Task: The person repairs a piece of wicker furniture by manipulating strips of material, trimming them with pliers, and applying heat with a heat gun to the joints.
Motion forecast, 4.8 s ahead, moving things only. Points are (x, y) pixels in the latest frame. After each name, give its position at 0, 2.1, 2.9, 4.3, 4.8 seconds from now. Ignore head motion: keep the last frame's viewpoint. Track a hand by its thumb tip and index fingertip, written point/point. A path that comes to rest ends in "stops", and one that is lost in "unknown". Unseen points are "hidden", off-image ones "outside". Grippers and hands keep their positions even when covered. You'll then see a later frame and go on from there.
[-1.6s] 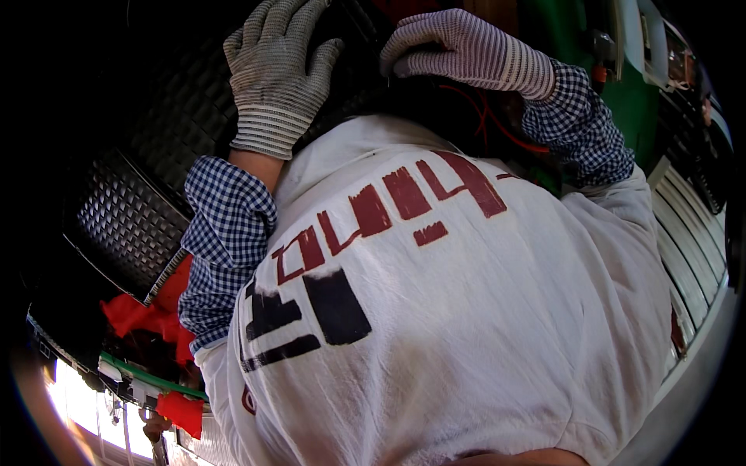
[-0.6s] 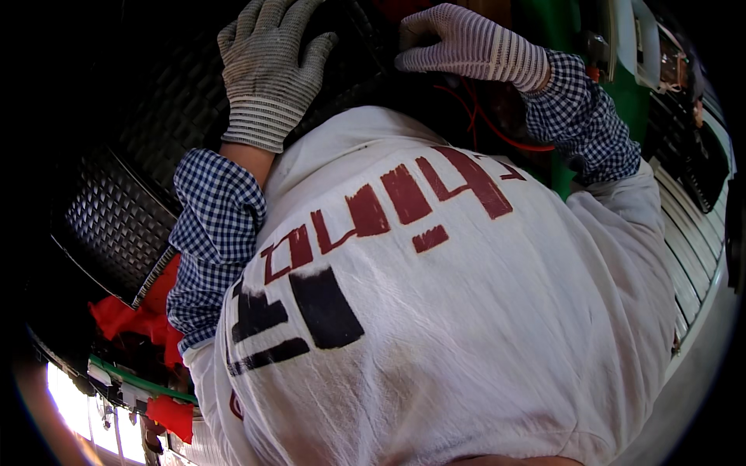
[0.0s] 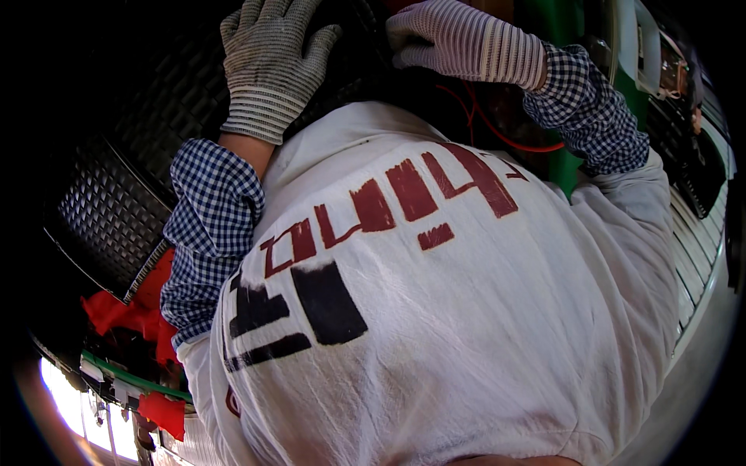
right hand: (393, 60)/(405, 51) (407, 61)/(416, 53) stops

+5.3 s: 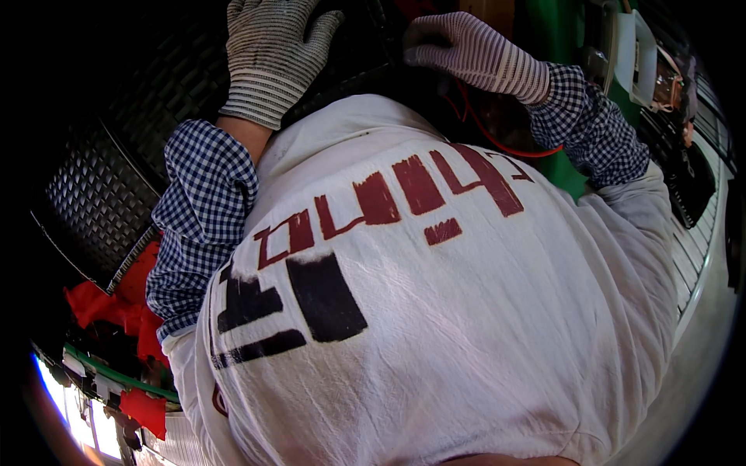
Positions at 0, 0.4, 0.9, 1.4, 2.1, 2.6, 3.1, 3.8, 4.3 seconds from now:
right hand: (408, 60)/(409, 62) (412, 56)/(411, 50) (407, 58)/(405, 48) (421, 57)/(411, 44) (407, 64)/(400, 52) (416, 60)/(406, 51) (406, 66)/(396, 51) (403, 64)/(390, 50) (417, 74)/(400, 57)

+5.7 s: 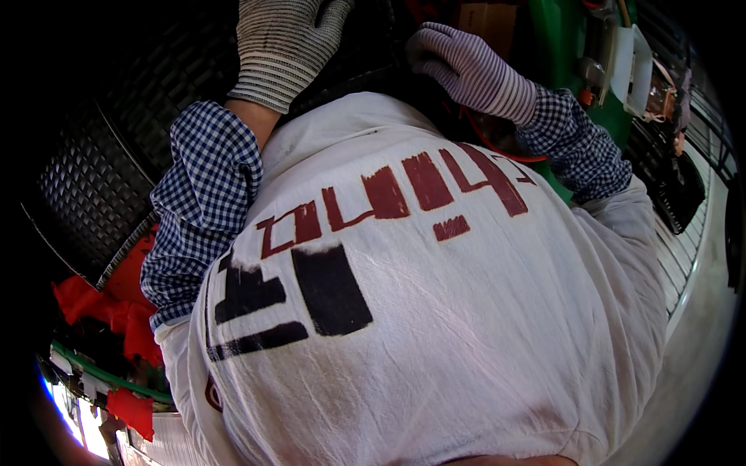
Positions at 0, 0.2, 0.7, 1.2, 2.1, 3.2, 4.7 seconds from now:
left hand: (342, 2)/outside (341, 3)/outside (343, 2)/outside (345, 1)/outside (342, 2)/outside (342, 13)/outside (357, 84)/outside
right hand: (415, 64)/(408, 52) (410, 64)/(404, 50) (420, 61)/(409, 48) (424, 63)/(410, 49) (413, 69)/(405, 57) (422, 41)/(414, 35) unknown

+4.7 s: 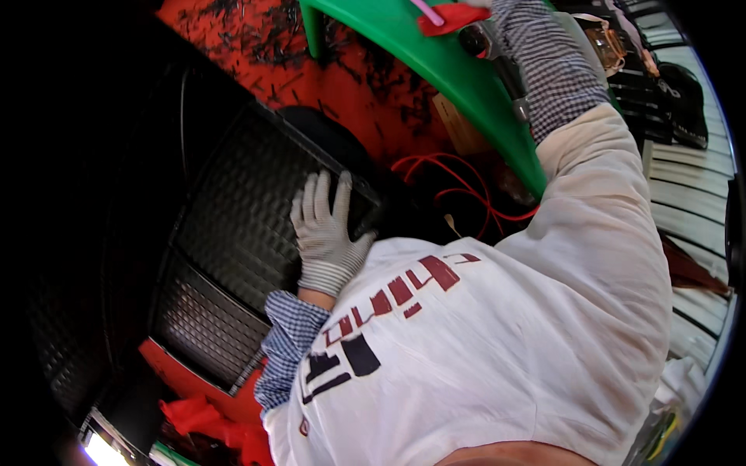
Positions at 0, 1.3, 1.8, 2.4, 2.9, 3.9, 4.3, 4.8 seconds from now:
pointed metal blade tool: hidden (395, 147) (401, 170) (396, 174) (403, 169) hidden hidden hidden
right hand: outside (417, 155)/(423, 143) (412, 172)/(414, 155) (412, 176)/(424, 162) (418, 170)/(422, 153) unknown

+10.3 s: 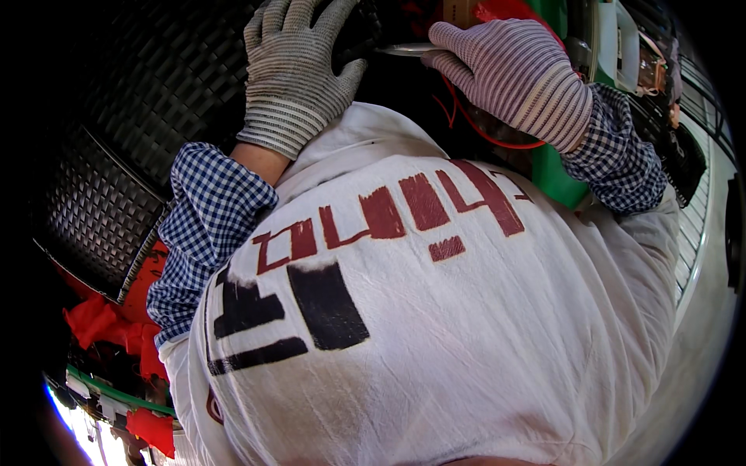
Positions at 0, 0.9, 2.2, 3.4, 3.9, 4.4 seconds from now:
left hand: (355, 62)/outside (354, 65)/outside (353, 72)/outside (342, 57)/(321, 24) (341, 56)/(328, 39) (343, 56)/(336, 36)
right hand: (434, 59)/(450, 41) (446, 52)/(467, 48) (426, 55)/(449, 49) outside unknown

